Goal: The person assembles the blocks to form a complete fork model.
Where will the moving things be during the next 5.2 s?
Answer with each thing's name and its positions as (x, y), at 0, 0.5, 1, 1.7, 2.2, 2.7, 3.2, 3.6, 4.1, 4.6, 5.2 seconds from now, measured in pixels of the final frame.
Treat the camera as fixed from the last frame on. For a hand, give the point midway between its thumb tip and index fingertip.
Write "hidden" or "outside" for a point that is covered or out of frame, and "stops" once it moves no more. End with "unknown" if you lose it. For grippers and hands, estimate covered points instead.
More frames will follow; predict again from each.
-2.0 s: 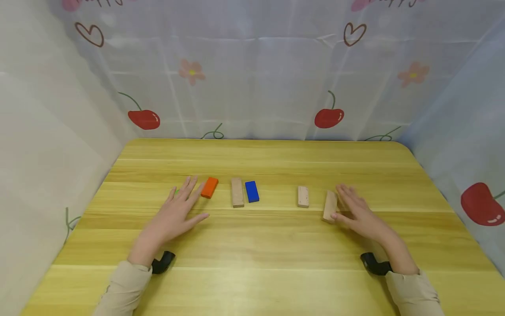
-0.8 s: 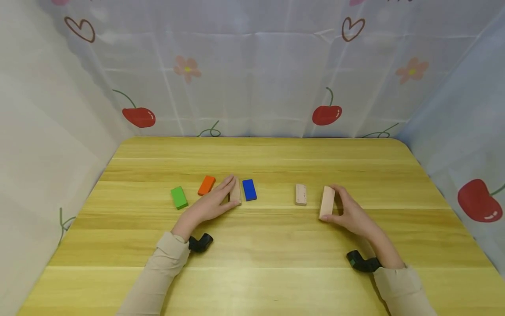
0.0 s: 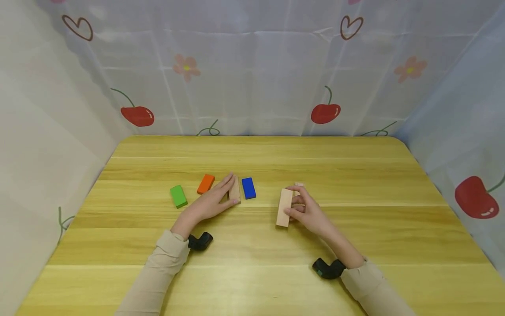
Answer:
long plain wooden block: (284, 207) (263, 221) (261, 225) (261, 225) (261, 225) (261, 225) (261, 225) (261, 225) (261, 220) stops
long plain wooden block: (234, 190) (234, 190) (234, 190) (232, 186) (229, 182) (250, 187) (257, 201) (257, 198) stops
right hand: (288, 199) (264, 211) (263, 215) (260, 229) (260, 229) unknown

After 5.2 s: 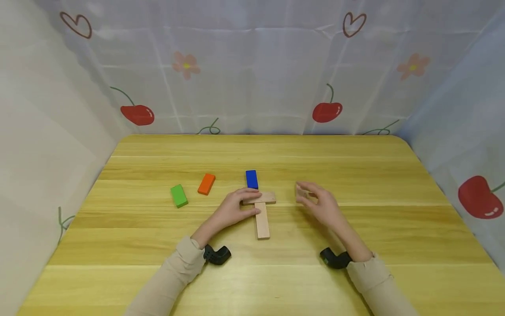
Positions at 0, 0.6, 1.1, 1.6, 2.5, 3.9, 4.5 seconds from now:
short plain wooden block: (301, 192) (302, 192) (302, 196) (280, 232) (276, 249) (269, 250) (268, 249)
right hand: (297, 193) (304, 191) (306, 192) (282, 225) (278, 242) (267, 252) (263, 255)

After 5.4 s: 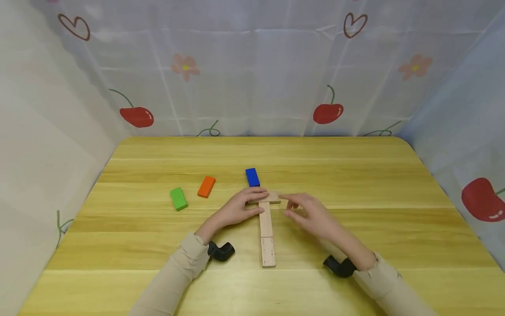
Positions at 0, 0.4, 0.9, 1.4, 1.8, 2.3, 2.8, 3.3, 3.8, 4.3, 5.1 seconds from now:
blue block: (252, 178) (252, 178) (253, 177) (260, 174) (279, 174) (279, 182) stops
orange block: (206, 186) (206, 186) (206, 186) (206, 186) (206, 186) (206, 186) (206, 186) (206, 186) (206, 186) (206, 186) (241, 172)
right hand: (283, 205) (263, 173) (254, 175) (263, 169) (282, 169) (282, 177) (282, 177) (266, 221) (267, 229) (268, 229) unknown

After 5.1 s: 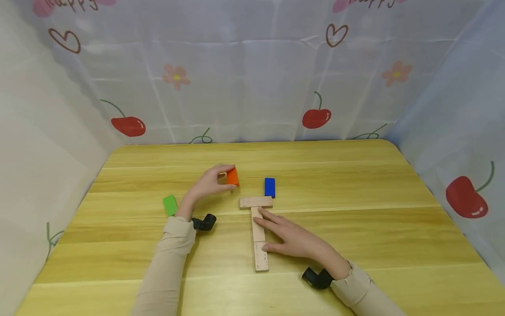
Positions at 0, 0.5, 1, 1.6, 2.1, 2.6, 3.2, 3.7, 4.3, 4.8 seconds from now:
orange block: (232, 177) (252, 183) (253, 187) stops
green block: (170, 206) (170, 206) (170, 206) (170, 206) (170, 206) (170, 206) (170, 204) (196, 192) (232, 184) (237, 186)
left hand: (237, 177) (258, 182) (258, 184) (259, 185) (251, 179) (187, 189) (175, 204) (200, 193) (236, 185) (241, 185)

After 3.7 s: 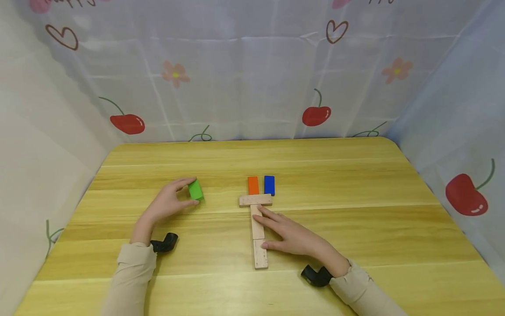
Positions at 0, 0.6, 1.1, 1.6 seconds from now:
green block: (195, 190) (231, 182) (237, 184) (237, 186)
left hand: (199, 191) (235, 183) (240, 183) (242, 187)

